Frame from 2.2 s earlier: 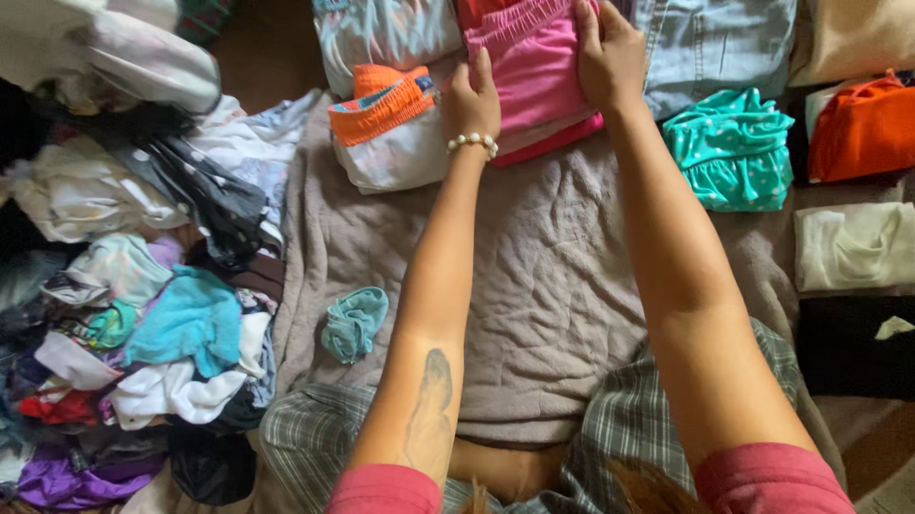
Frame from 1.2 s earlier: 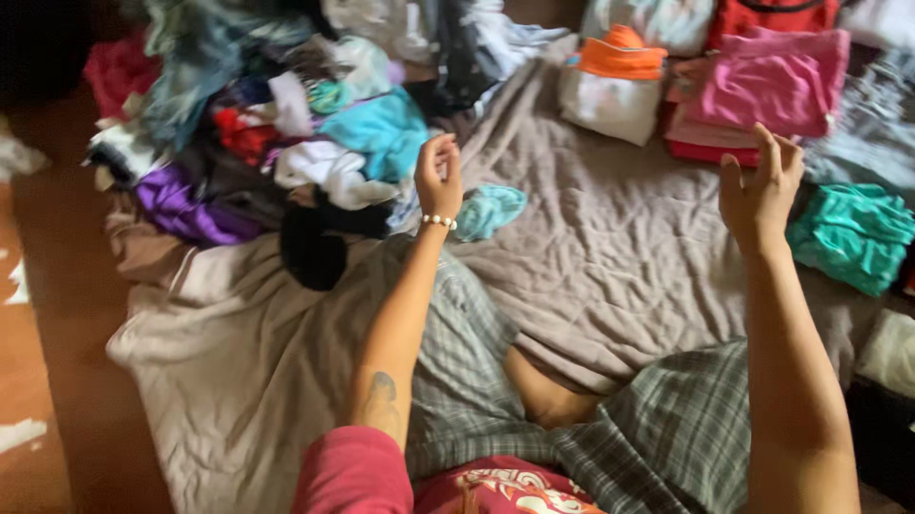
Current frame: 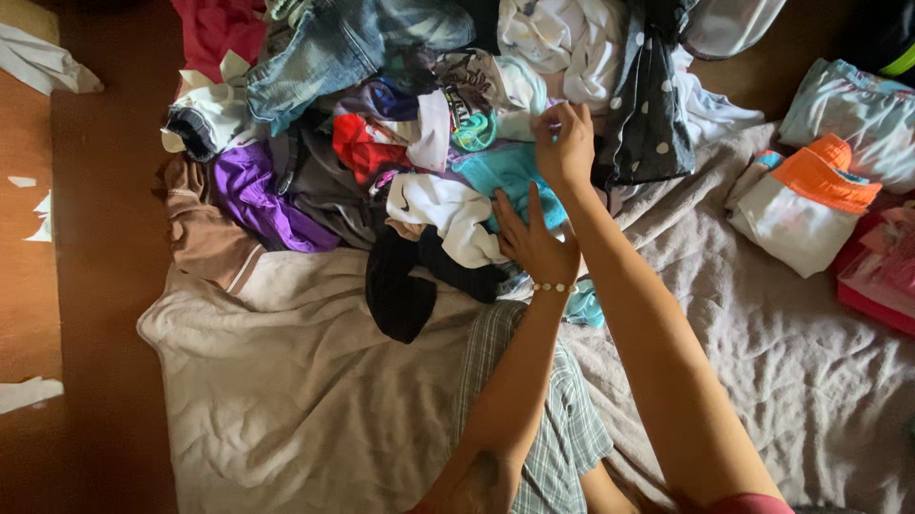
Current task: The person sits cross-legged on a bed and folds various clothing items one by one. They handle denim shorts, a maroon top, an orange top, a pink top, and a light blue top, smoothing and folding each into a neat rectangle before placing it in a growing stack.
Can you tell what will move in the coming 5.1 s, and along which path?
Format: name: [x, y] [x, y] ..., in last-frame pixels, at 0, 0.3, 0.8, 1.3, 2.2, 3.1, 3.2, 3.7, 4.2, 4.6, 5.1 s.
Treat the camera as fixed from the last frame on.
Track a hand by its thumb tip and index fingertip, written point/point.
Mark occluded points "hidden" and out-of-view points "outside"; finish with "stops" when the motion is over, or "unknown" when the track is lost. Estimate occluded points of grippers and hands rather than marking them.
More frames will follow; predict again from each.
light blue tie-dye pants: [518, 94] [591, 114] [687, 254] [693, 363] [702, 376] outside outside outside outside outside outside
left hand: [565, 221]/[533, 184] [566, 225]/[532, 185] [600, 251]/[578, 211] [644, 372]/[643, 357] [648, 293]/[646, 279] [819, 445]/[852, 448] [870, 457]/[912, 464] outside outside outside outside
right hand: [539, 125]/[548, 119] [658, 154]/[651, 159] [873, 398]/[861, 380] [849, 498]/[838, 494] [777, 461]/[799, 457] outside outside outside outside outside [844, 444]/[793, 413]

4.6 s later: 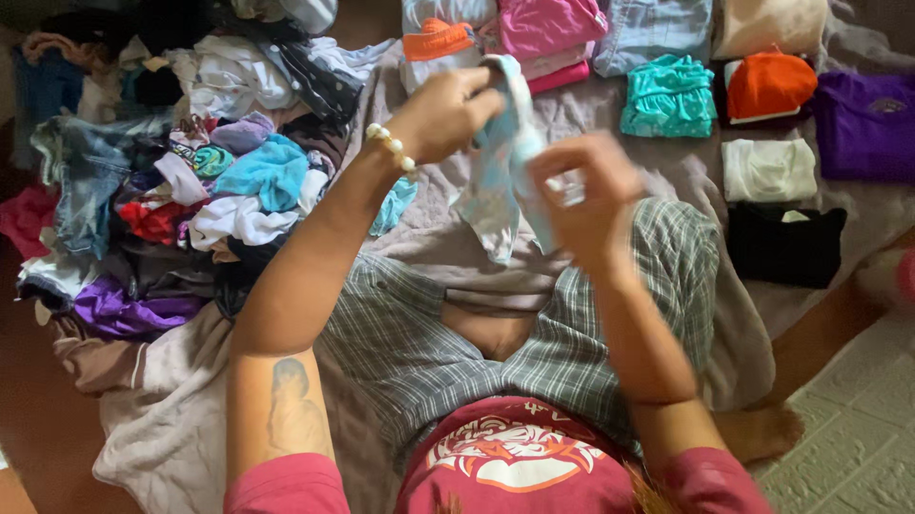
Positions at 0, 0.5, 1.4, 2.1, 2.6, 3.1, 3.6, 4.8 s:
light blue tie-dye pants: [506, 164] [492, 166] [427, 118] [541, 104] [489, 188] [488, 188] [498, 165] [516, 186]
left hand: [495, 110]/[490, 112] [463, 109]/[470, 82] [378, 32]/outside [440, 59]/[434, 43] [371, 172]/[367, 170] [371, 170]/[367, 169] [358, 162]/[353, 158] [406, 212]/[385, 176]
right hand: [540, 169]/[543, 159] [536, 138]/[516, 150] [480, 131]/[459, 145] [650, 28]/[648, 60] [509, 152]/[510, 139] [596, 180]/[608, 170] [631, 147]/[639, 148] [630, 184]/[650, 182]

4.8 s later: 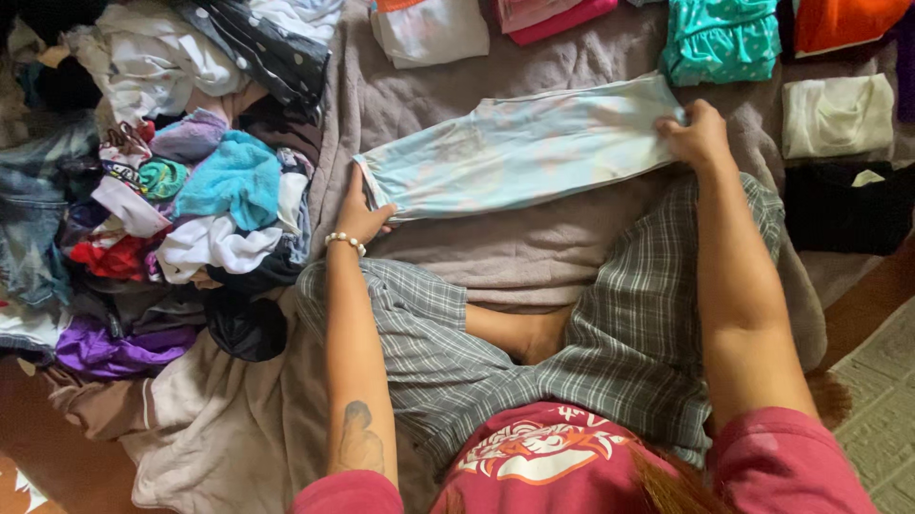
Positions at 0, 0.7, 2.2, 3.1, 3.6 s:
light blue tie-dye pants: [518, 150] [522, 156] [522, 158] [479, 165] [456, 172]
left hand: [391, 208]/[358, 164] [482, 120]/[478, 112] [440, 170]/[443, 145] [426, 167]/[442, 159] [419, 189]/[413, 178]
right hand: [657, 124]/[683, 118] [650, 110]/[668, 109] [660, 110]/[669, 103] [424, 189]/[432, 176] [503, 157]/[518, 133]

